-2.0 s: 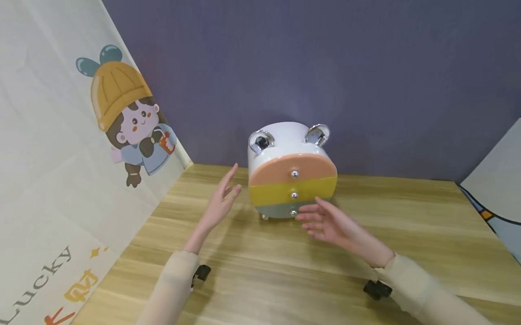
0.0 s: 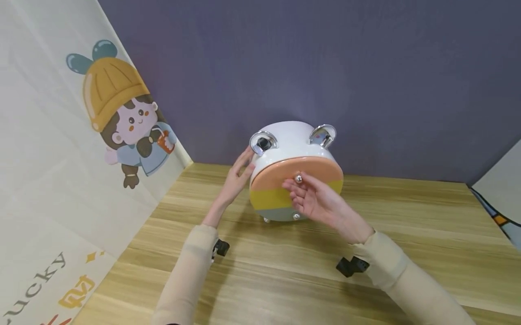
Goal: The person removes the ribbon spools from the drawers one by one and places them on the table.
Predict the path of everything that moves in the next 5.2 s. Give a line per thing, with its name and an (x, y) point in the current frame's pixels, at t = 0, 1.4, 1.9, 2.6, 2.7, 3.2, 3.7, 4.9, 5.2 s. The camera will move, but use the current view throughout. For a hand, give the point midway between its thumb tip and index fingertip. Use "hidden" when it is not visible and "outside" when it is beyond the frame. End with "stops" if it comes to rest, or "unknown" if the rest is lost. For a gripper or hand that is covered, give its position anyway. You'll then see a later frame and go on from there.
peach drawer with silver knob: (297, 173) (304, 193) (305, 199) (306, 203) stops
right hand: (299, 175) (306, 204) (308, 213) (310, 220) (310, 221) (310, 228) (346, 227) (300, 189) (298, 191)

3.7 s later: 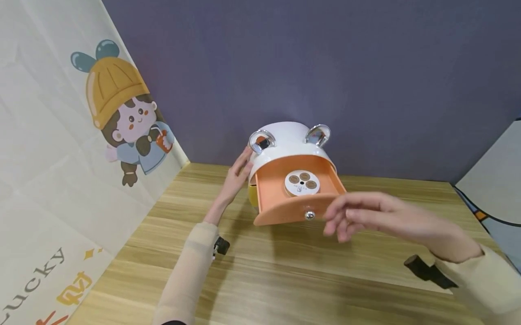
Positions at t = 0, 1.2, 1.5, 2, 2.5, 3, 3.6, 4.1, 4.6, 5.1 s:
cream ribbon spool with holes: (302, 183) (299, 184) (298, 184) (301, 177) (346, 161) (382, 187) (365, 220) (353, 235) (351, 241) (351, 243)
right hand: (340, 217) (297, 186) (295, 187) (300, 179) (347, 161) (381, 188) (360, 221) (350, 237) (346, 244) (348, 245)

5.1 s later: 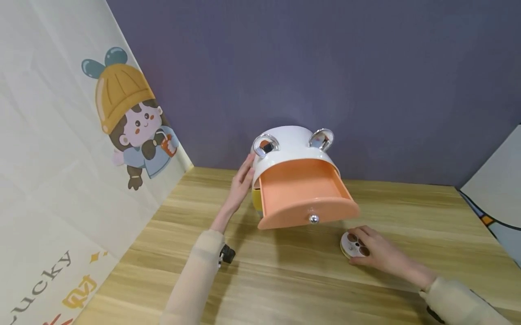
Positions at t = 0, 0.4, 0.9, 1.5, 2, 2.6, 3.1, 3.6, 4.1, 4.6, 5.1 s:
peach drawer with silver knob: (307, 204) (307, 204) (307, 204) (307, 204) (308, 205) (304, 198) (300, 187) (298, 181) (297, 176) stops
right hand: (352, 248) (351, 248) (344, 246) (314, 228) (311, 224) (306, 213) (301, 197) (299, 188) (297, 182) (297, 182) (303, 194)

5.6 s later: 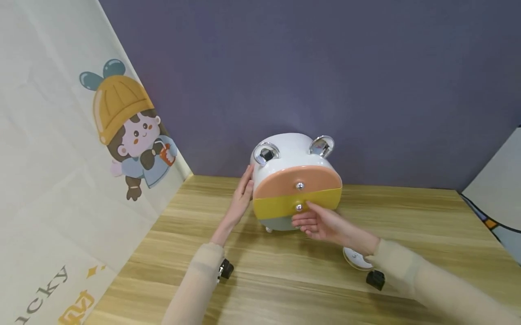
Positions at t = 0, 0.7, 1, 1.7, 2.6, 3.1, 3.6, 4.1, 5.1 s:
yellow drawer with silver knob: (297, 204) (297, 203) (297, 203) (299, 209) (303, 220) (306, 226) (308, 229) (308, 233) (311, 239)
right hand: (301, 211) (299, 209) (299, 210) (302, 216) (307, 232) (311, 239) (313, 243) (311, 250) (315, 259)

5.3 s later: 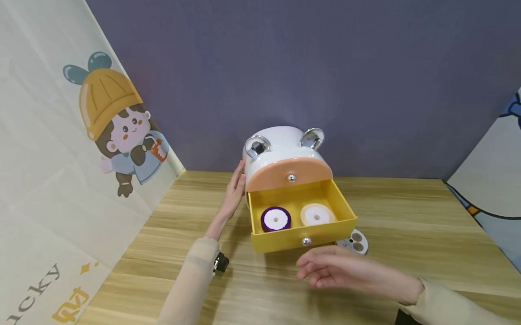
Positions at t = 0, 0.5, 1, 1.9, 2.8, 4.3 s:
purple ribbon spool: (276, 219) (276, 219) (276, 219) (274, 225) (277, 205) (392, 230)
right hand: (307, 264) (283, 229) (277, 220) (274, 224) (277, 210) (391, 231)

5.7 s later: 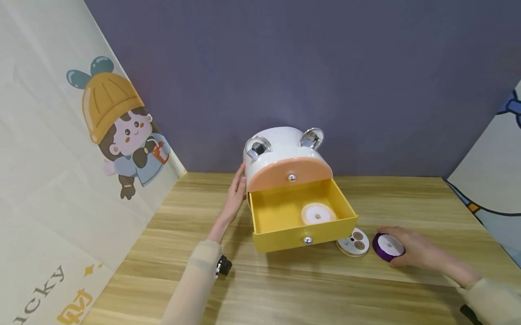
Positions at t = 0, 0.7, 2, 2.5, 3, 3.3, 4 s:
pale peach ribbon spool: (318, 216) (318, 216) (318, 216) (315, 215) (314, 215) (314, 213) (323, 191)
right hand: (389, 251) (387, 204) (314, 213) (314, 215) (313, 215) (312, 214) (321, 194)

